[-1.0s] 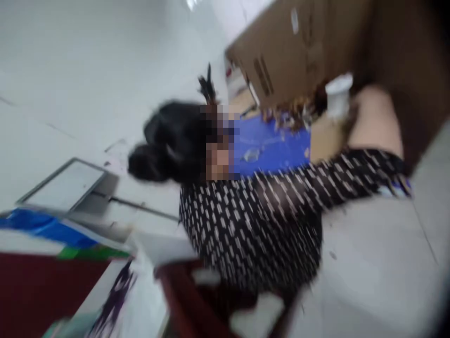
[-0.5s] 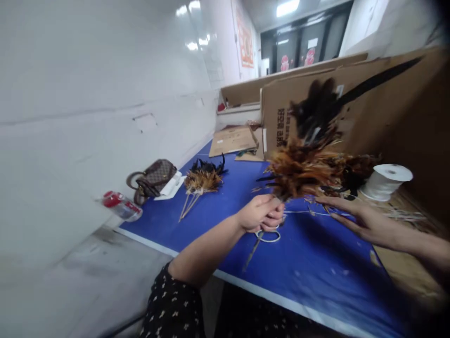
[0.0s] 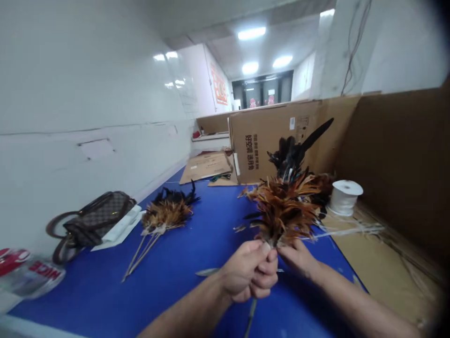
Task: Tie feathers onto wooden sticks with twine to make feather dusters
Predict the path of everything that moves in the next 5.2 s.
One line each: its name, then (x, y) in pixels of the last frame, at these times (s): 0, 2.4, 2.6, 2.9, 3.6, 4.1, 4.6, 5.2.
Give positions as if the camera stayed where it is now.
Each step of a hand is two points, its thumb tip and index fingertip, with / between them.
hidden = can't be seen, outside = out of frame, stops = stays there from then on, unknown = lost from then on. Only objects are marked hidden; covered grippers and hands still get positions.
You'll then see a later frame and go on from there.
brown and black feather duster on a wooden stick: (281, 211) (266, 220) (236, 178) (231, 188) (249, 198) (241, 204) stops
length of white twine: (309, 238) (257, 196) (243, 198) (251, 219) (252, 222) (243, 227) (244, 233) (241, 227)
left hand: (266, 242)/(263, 256) (229, 215)/(225, 220) (226, 201)/(220, 211) (230, 207)/(227, 214) (247, 219)/(246, 229) (241, 224)/(241, 236) (242, 224)/(241, 238) (242, 228)/(238, 237)
right hand: (267, 241)/(269, 254) (274, 185)/(277, 190) unknown

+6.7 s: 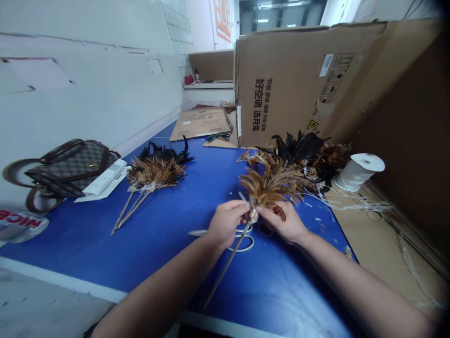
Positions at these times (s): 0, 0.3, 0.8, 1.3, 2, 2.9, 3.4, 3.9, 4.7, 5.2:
brown and black feather duster on a wooden stick: (267, 188) (262, 185) (254, 194) (250, 203) (254, 199) (255, 201) (255, 201) (256, 201) stops
length of white twine: (252, 211) (251, 208) (246, 217) (246, 225) (250, 217) (249, 219) (249, 219) (249, 219) (249, 216) (248, 215)
left hand: (253, 204)/(253, 210) (248, 203)/(250, 207) (244, 204)/(242, 212) (241, 216)/(242, 226) (248, 213)/(251, 216) (246, 216)/(249, 215) (246, 216)/(250, 216) (246, 216)/(251, 215) (246, 211)/(249, 212) (244, 209)/(246, 211)
right hand: (256, 210)/(271, 219) (254, 210)/(268, 217) (249, 215)/(260, 228) (247, 224)/(259, 237) (246, 219)/(260, 229) (246, 221)/(258, 232) (247, 221)/(259, 233) (248, 220)/(259, 232) (249, 217)/(261, 228) (251, 212)/(263, 226)

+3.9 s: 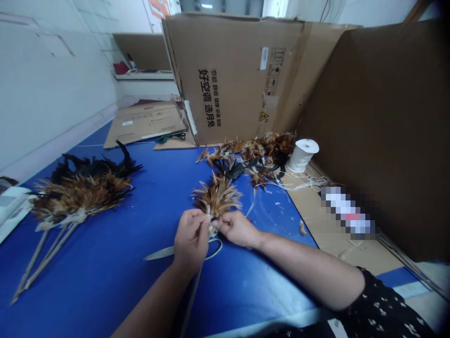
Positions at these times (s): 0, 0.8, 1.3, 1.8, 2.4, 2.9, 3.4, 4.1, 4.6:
brown and black feather duster on a wooden stick: (217, 200) (217, 198) (216, 197) (213, 200) (224, 205) (221, 204) (226, 203) stops
length of white twine: (212, 222) (211, 218) (210, 218) (214, 219) (225, 226) (223, 224) (224, 226) (220, 217) (222, 224)
left hand: (207, 219)/(212, 217) (206, 214)/(210, 214) (204, 213)/(207, 214) (213, 217)/(217, 221) (228, 229)/(228, 235) (226, 220)/(226, 228) (225, 225)/(220, 226) (225, 227)/(218, 228) (220, 229)/(220, 232)
right hand: (212, 223)/(225, 231) (211, 220)/(226, 227) (212, 214)/(228, 223) (211, 226)/(227, 227) (218, 217)/(224, 222) (227, 221)/(230, 222) (228, 231)/(235, 232) (237, 224)/(229, 230) (230, 225)/(222, 223)

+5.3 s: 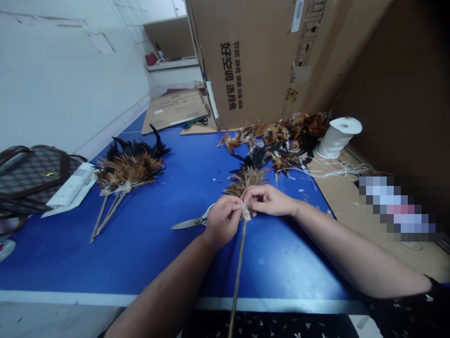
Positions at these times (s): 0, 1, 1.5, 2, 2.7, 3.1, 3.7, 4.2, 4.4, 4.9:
length of white twine: (245, 204) (247, 206) (246, 207) (246, 205) (238, 195) (238, 192) (240, 197) (237, 198) (237, 198) (241, 191)
left hand: (240, 207)/(242, 210) (242, 210)/(244, 211) (242, 208)/(244, 211) (241, 208)/(242, 211) (237, 203)/(232, 207) (236, 204)/(231, 206) (237, 197)/(233, 201) (235, 199)/(227, 204) (233, 198)/(224, 204) (231, 195)/(234, 194)
right hand: (245, 207)/(245, 208) (247, 206)/(243, 203) (245, 205)/(245, 204) (245, 199)/(246, 200) (254, 198)/(246, 198) (247, 204)/(251, 205) (248, 202)/(251, 207) (245, 210)/(251, 215) (245, 210)/(252, 215) (248, 203)/(252, 207)

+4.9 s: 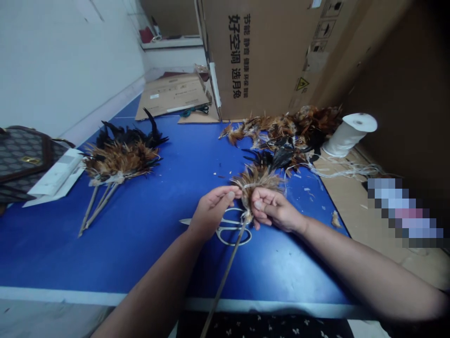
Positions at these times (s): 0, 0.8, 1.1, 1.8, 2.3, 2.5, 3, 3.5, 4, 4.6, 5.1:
length of white twine: (246, 189) (243, 199) (247, 199) (250, 219) (248, 215) (248, 217) (252, 213) stops
left hand: (235, 192)/(238, 192) (248, 203)/(242, 203) (252, 209)/(243, 206) (255, 219)/(249, 217) (253, 214)/(245, 213) (252, 216)/(243, 215) (249, 213)/(246, 218) (251, 220)/(257, 220) (252, 221)/(261, 221) (252, 220)/(257, 222) (247, 216)/(251, 220)
right hand: (254, 202)/(258, 206) (259, 200)/(260, 202) (258, 202)/(262, 207) (253, 217)/(254, 220) (256, 210)/(255, 213) (257, 221)/(259, 226) (255, 208)/(249, 208) (256, 209)/(251, 211) (260, 217)/(259, 218) (259, 214)/(260, 215) (262, 209)/(266, 212)

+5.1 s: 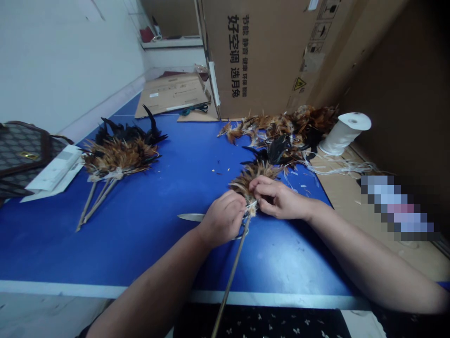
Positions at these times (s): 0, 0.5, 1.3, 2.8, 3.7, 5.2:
brown and black feather duster on a wooden stick: (254, 184) (256, 181) (212, 143) (213, 121) (245, 132) hidden
silver scissors: (217, 222) (217, 222) (217, 222) (247, 223) (245, 180) (252, 238)
length of white twine: (250, 207) (252, 203) (239, 179) (223, 191) (222, 187) (197, 205)
left hand: (244, 209)/(248, 214) (244, 203)/(246, 208) (216, 170)/(225, 171) (189, 156)/(186, 151) (206, 163)/(211, 162) (311, 82)/(299, 71)
right hand: (259, 203)/(262, 206) (261, 196)/(258, 196) (259, 190)/(255, 182) (263, 232)/(258, 222) (242, 189)/(261, 174) (275, 170)/(270, 183)

